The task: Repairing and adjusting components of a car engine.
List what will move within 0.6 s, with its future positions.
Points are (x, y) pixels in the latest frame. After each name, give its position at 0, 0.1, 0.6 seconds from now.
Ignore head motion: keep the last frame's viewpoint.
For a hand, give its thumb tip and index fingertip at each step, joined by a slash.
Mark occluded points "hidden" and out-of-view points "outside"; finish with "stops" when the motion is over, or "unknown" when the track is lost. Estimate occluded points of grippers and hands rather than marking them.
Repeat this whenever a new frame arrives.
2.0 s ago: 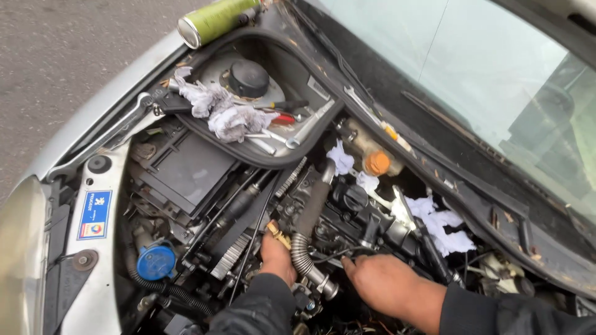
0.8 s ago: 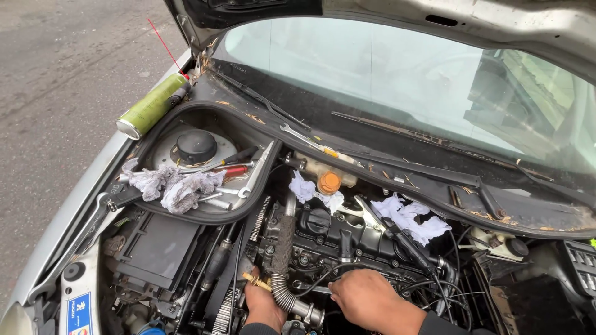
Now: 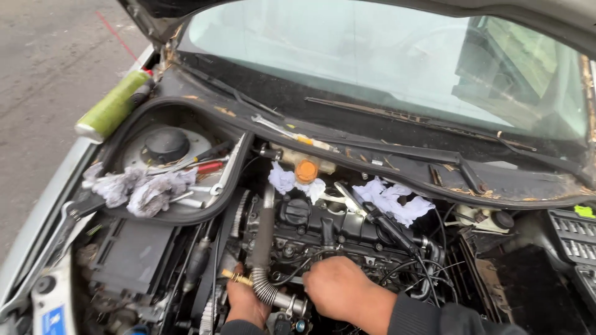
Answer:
silver wrench: (295, 280) (298, 286) (312, 295)
right hand: (317, 295)/(321, 293) (319, 300)/(320, 294) (330, 311)/(322, 293)

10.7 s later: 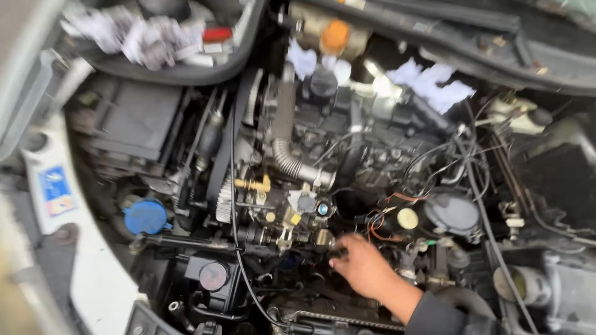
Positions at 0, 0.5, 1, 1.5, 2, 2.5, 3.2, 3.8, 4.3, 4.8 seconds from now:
right hand: (332, 264)/(335, 251) (325, 250)/(335, 236) (326, 233)/(327, 226) (330, 232)/(327, 222) (332, 231)/(325, 223) (329, 237)/(327, 223) (329, 241)/(328, 231) (330, 250)/(324, 241) (332, 254)/(327, 242) (327, 254)/(323, 246)

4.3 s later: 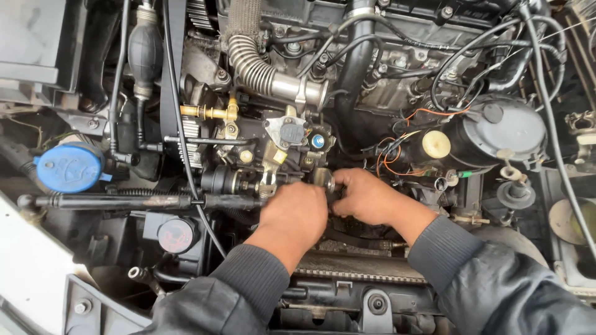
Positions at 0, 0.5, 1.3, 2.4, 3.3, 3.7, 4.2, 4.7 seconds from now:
left hand: (310, 208)/(310, 209) (310, 209)/(308, 209) (323, 200)/(313, 211) (319, 204)/(316, 207) (318, 197)/(309, 206) (318, 196)/(306, 205) (320, 197)/(307, 204) (329, 197)/(313, 201)
right hand: (336, 216)/(328, 201) (328, 218)/(324, 207) (319, 211)/(315, 200) (311, 218)/(312, 200) (320, 224)/(321, 207) (322, 217)/(322, 201) (325, 214)/(329, 202) (323, 210)/(318, 194)

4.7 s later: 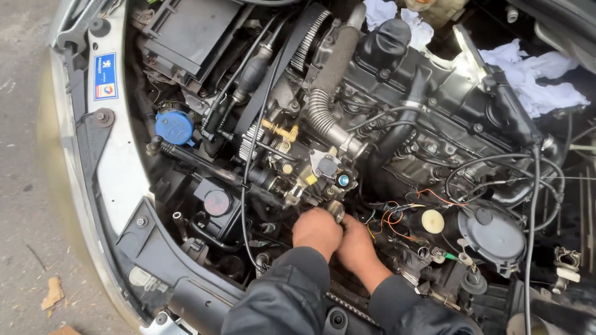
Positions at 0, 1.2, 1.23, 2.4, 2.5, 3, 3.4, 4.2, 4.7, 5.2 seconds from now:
left hand: (334, 224)/(321, 222) (313, 230)/(306, 229) (311, 232)/(307, 233) (297, 215)/(302, 209) (299, 213)/(303, 208) (303, 228)/(305, 227) (293, 225)/(297, 224) (293, 222)/(297, 224) (292, 222)/(295, 213) (306, 223)/(310, 220)
right hand: (326, 232)/(328, 219) (337, 234)/(334, 223) (336, 233)/(334, 222) (333, 239)/(333, 225) (333, 238)/(333, 226) (336, 246)/(334, 234) (334, 243)/(333, 232) (338, 240)/(339, 227) (340, 241)/(338, 220) (346, 260)/(340, 224)

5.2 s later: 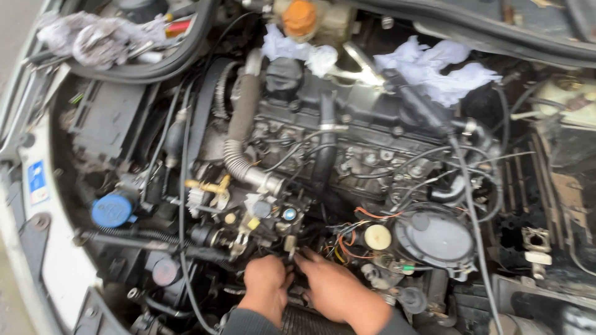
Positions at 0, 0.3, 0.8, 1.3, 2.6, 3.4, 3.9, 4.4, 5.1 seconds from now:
left hand: (278, 259)/(281, 255) (281, 253)/(283, 249) (290, 261)/(290, 260) (287, 274)/(283, 271) (285, 251)/(288, 256) (287, 249)/(286, 263) (288, 255)/(287, 258) (283, 259)/(285, 253) (283, 257)/(283, 253)
right hand: (309, 296)/(298, 258) (324, 321)/(321, 294) (330, 292)/(338, 264) (340, 279)/(355, 280) (326, 301)/(329, 283) (323, 316)/(323, 296) (324, 319)/(324, 298) stops

